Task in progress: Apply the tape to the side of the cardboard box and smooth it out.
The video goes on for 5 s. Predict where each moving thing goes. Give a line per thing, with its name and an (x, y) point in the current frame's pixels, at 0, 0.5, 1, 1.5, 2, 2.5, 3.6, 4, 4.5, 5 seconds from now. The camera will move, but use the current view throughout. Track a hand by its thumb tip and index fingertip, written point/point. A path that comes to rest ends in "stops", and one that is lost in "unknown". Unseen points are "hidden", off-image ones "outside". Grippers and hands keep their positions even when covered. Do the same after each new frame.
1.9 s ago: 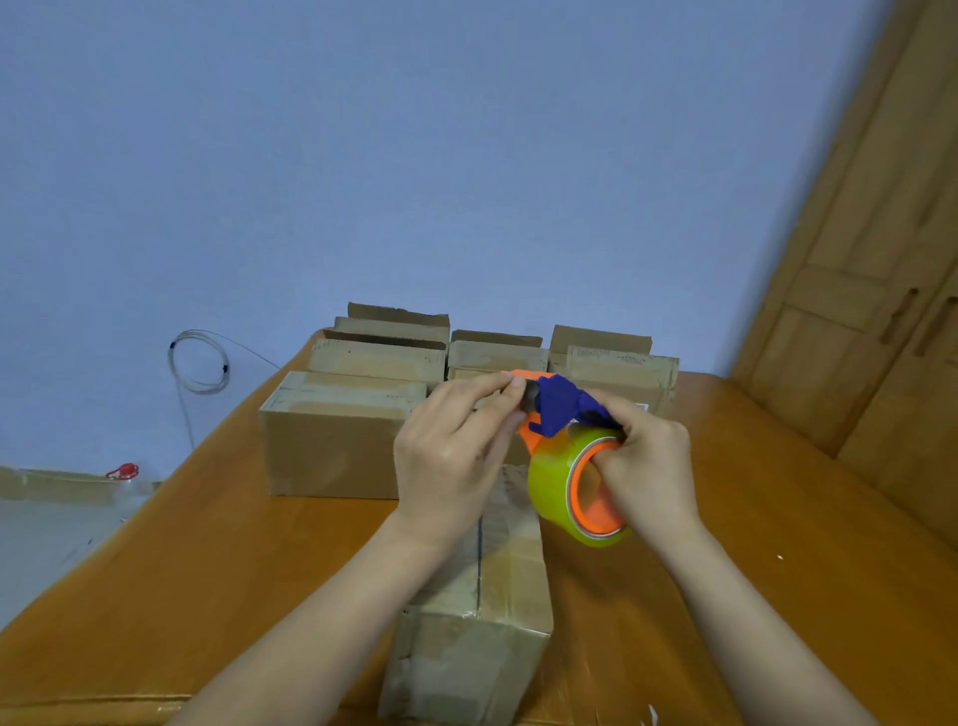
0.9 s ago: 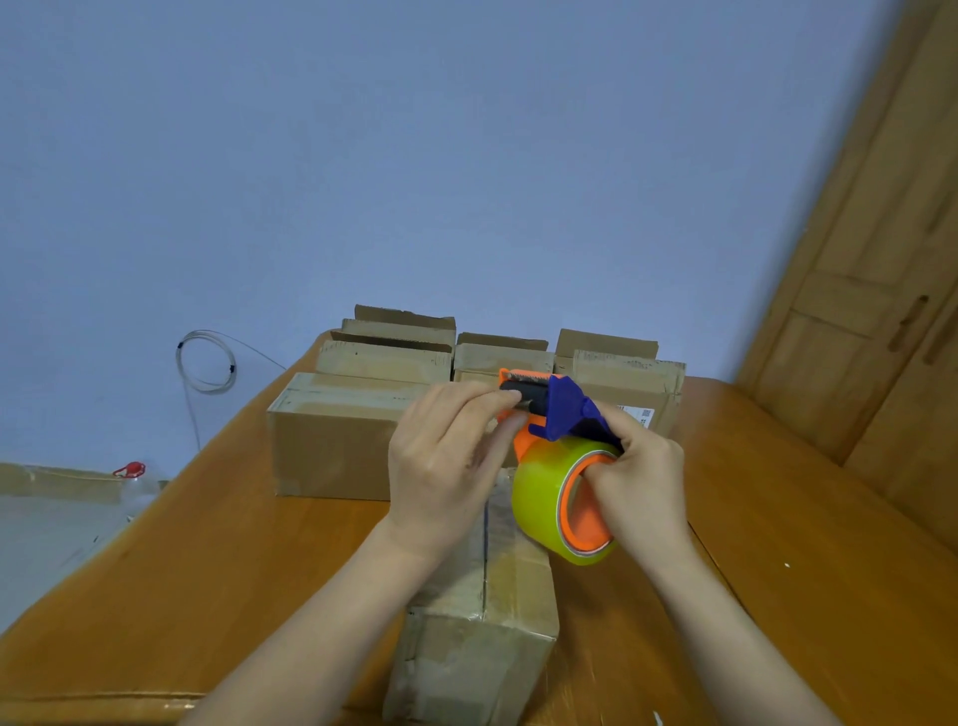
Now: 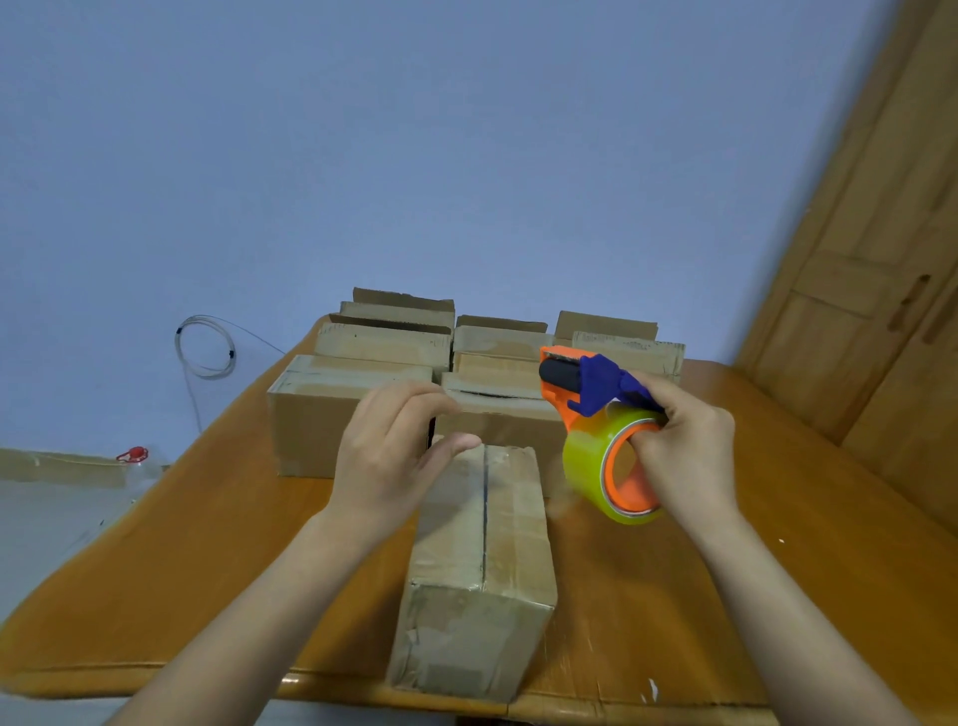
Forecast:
orange and blue tape gun with yellow tape roll: (605, 434) (604, 416) (598, 393) (600, 438) (631, 510) (616, 516) (614, 472) (594, 421) (585, 422) (580, 426)
left hand: (478, 428)/(454, 399) (578, 522)/(551, 418) (565, 452)/(547, 433) (572, 477)/(555, 481) (549, 447)/(541, 446) (547, 415)/(555, 416) (531, 396)/(522, 396) (499, 391)/(513, 387) (502, 402)/(507, 397) (496, 420)/(500, 404)
right hand: (647, 419)/(615, 365) (641, 414)/(620, 351) (623, 392)/(614, 335) (626, 435)/(603, 388) (655, 499)/(607, 458) (629, 505)/(585, 464) (644, 454)/(597, 420) (620, 402)/(601, 361) (600, 409)/(593, 371) (599, 410)/(587, 373)

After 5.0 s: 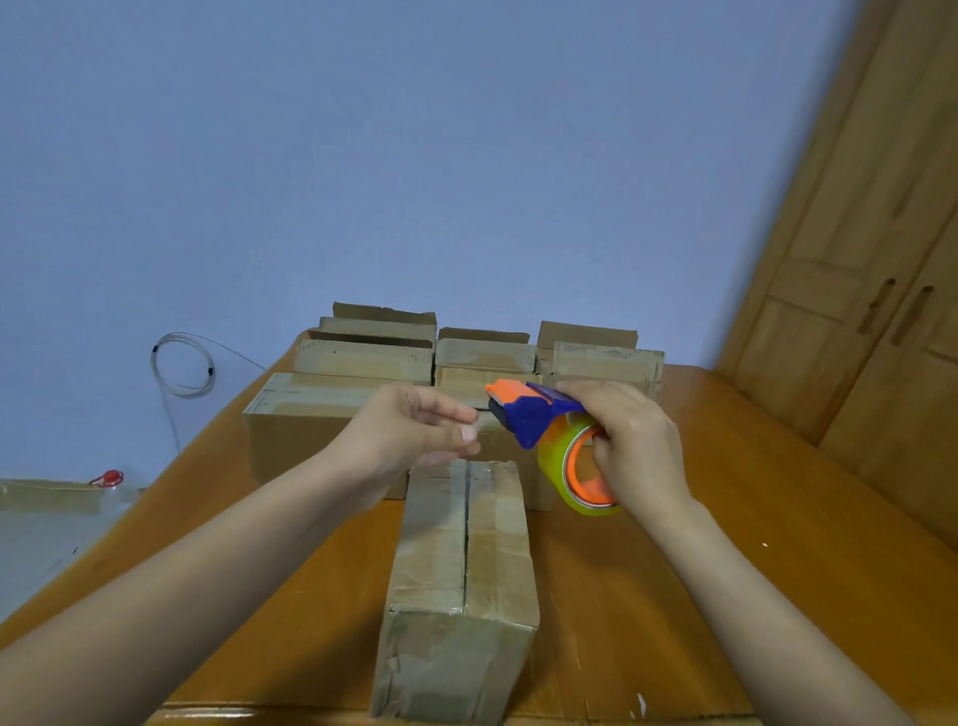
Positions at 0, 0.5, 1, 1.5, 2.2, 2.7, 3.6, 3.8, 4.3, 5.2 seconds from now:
orange and blue tape gun with yellow tape roll: (560, 440) (565, 434) (567, 428) (571, 428) (558, 445) (597, 453) (596, 471) (591, 478) (584, 489) (565, 507)
left hand: (474, 437)/(478, 421) (486, 445)/(489, 413) (458, 399)/(458, 404) (497, 399)/(501, 433) (451, 414)/(449, 436) (394, 417)/(394, 440) (402, 436)/(392, 469) (400, 446)/(392, 473) (397, 452)/(391, 445) (446, 422)/(429, 411)
right hand: (578, 424)/(566, 386) (584, 418)/(577, 378) (606, 414)/(585, 373) (601, 413)/(589, 372) (591, 448)/(562, 393) (629, 465)/(596, 406) (626, 488)/(591, 426) (619, 495)/(589, 433) (615, 506)/(583, 443) (606, 529)/(575, 464)

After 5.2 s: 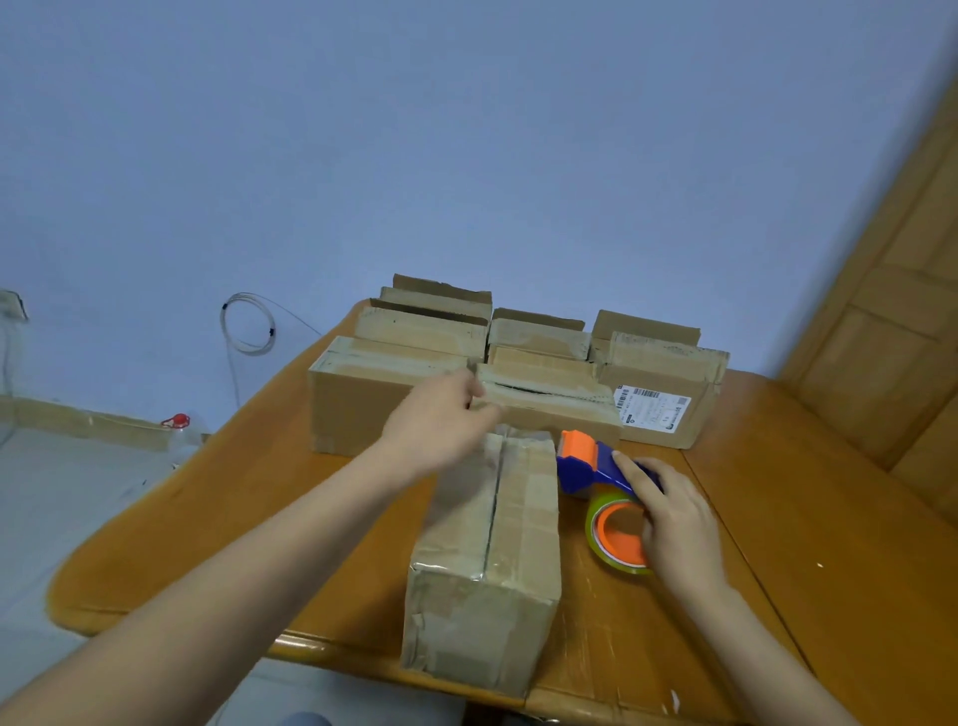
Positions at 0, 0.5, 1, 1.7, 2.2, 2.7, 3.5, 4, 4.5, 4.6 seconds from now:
orange and blue tape gun with yellow tape roll: (611, 497) (589, 535) (527, 524) (536, 543) (545, 563) (534, 551) (613, 550) (606, 560) (615, 565) (615, 565)
plain taped cardboard box: (485, 561) (435, 547) (393, 509) (386, 504) (387, 501) (384, 500) (382, 491) (395, 492) (386, 499) (385, 499)
left hand: (505, 397)/(487, 385) (500, 521)/(531, 454) (467, 479)/(497, 417) (468, 477)/(495, 420) (464, 473)/(491, 418) (475, 459)/(486, 428) (501, 456)/(483, 416) (471, 513)/(490, 458) (460, 459)/(484, 430) (460, 463)/(484, 433)
right hand: (652, 524)/(627, 455) (618, 569)/(606, 482) (536, 570)/(534, 469) (551, 565)/(549, 472) (547, 597)/(554, 499) (565, 557)/(531, 475) (643, 539)/(589, 468) (605, 555)/(602, 523) (525, 514)/(501, 436) (505, 527)/(486, 443)

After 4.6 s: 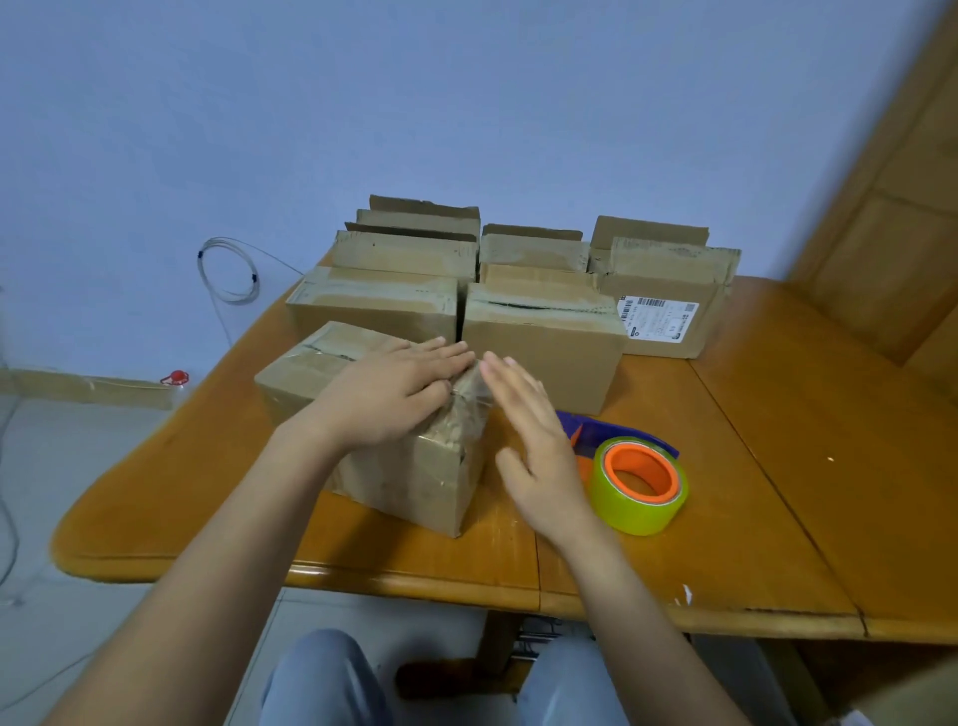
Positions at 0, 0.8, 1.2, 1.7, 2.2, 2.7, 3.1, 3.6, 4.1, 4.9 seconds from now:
left hand: (454, 381)/(479, 350) (452, 378)/(481, 350) (455, 379)/(483, 350) (454, 377)/(483, 349) (457, 375)/(484, 348) (460, 372)/(484, 345) (463, 367)/(481, 339) (461, 367)/(480, 339) (464, 369)/(484, 338) (435, 334)/(456, 320)
right hand: (508, 444)/(481, 360) (478, 472)/(472, 385) (491, 485)/(473, 392) (505, 393)/(509, 356) (493, 386)/(492, 374) (530, 411)/(513, 370) (460, 453)/(461, 418) (460, 455)/(462, 438) (443, 453)/(477, 372) (475, 413)/(497, 357)

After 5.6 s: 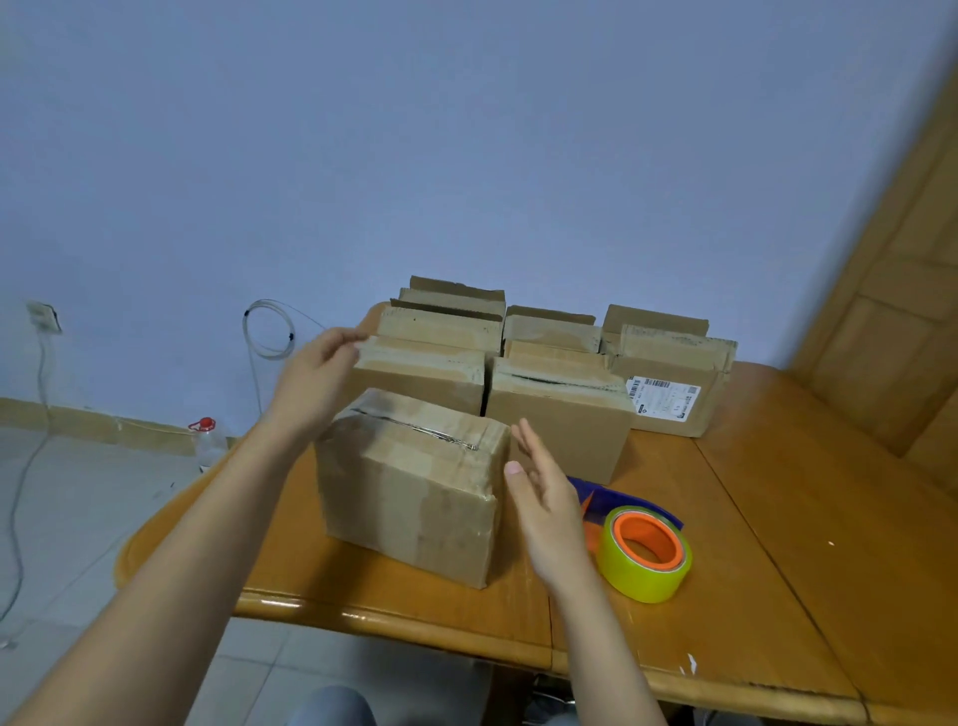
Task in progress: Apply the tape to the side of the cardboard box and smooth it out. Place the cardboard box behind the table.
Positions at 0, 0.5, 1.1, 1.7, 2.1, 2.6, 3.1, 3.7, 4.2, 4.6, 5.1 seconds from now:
plain taped cardboard box: (413, 486) (444, 493) (466, 499) (588, 403) (768, 367) (749, 398) (693, 430) stops
cardboard box with white shipping label: (666, 376) (666, 376) (666, 376) (666, 376) (666, 376) (666, 376) (666, 376) (666, 376) (666, 376) (681, 334) (657, 346)
left hand: (351, 345)/(373, 332) (435, 463)/(437, 413) (466, 498)/(449, 420) (594, 395)/(561, 314) (774, 346)/(732, 285) (758, 381)/(723, 335) (688, 409)/(675, 370) (681, 403)/(661, 372) (710, 364)/(676, 375) (662, 325)/(663, 296) (652, 350)/(648, 308)
right hand: (499, 458)/(518, 412) (467, 492)/(504, 409) (488, 510)/(510, 422) (619, 418)/(637, 318) (800, 367)/(817, 286) (774, 398)/(794, 342) (724, 427)/(730, 376) (717, 422)/(722, 373) (736, 391)/(724, 387) (695, 338)/(694, 304) (660, 347)/(660, 306)

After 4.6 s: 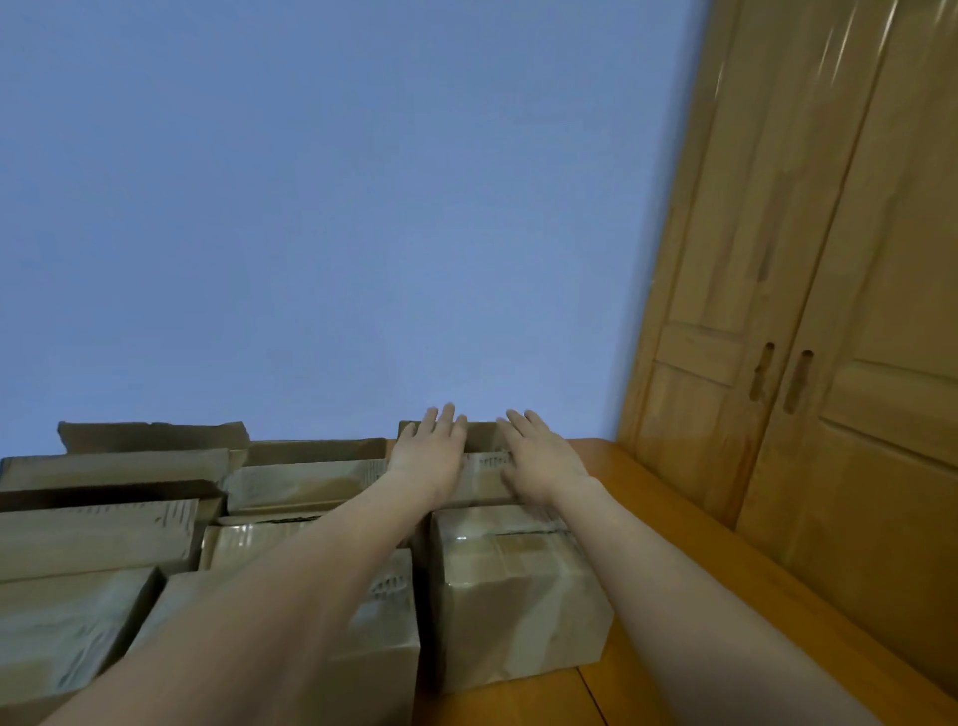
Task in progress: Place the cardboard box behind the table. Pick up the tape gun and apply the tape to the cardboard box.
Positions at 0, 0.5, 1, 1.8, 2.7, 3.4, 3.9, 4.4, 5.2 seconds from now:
cardboard box with white shipping label: (477, 475) (458, 486) (459, 490) (463, 492) (452, 356) hidden hidden hidden outside
left hand: (461, 450)/(459, 407) (461, 477)/(451, 418) (466, 485)/(458, 467) (463, 508)/(469, 446) (450, 377)/(473, 257) unknown
right hand: (506, 459)/(500, 412) (471, 469)/(465, 414) (472, 489)/(476, 460) (473, 510)/(466, 441) (474, 397)/(486, 257) unknown

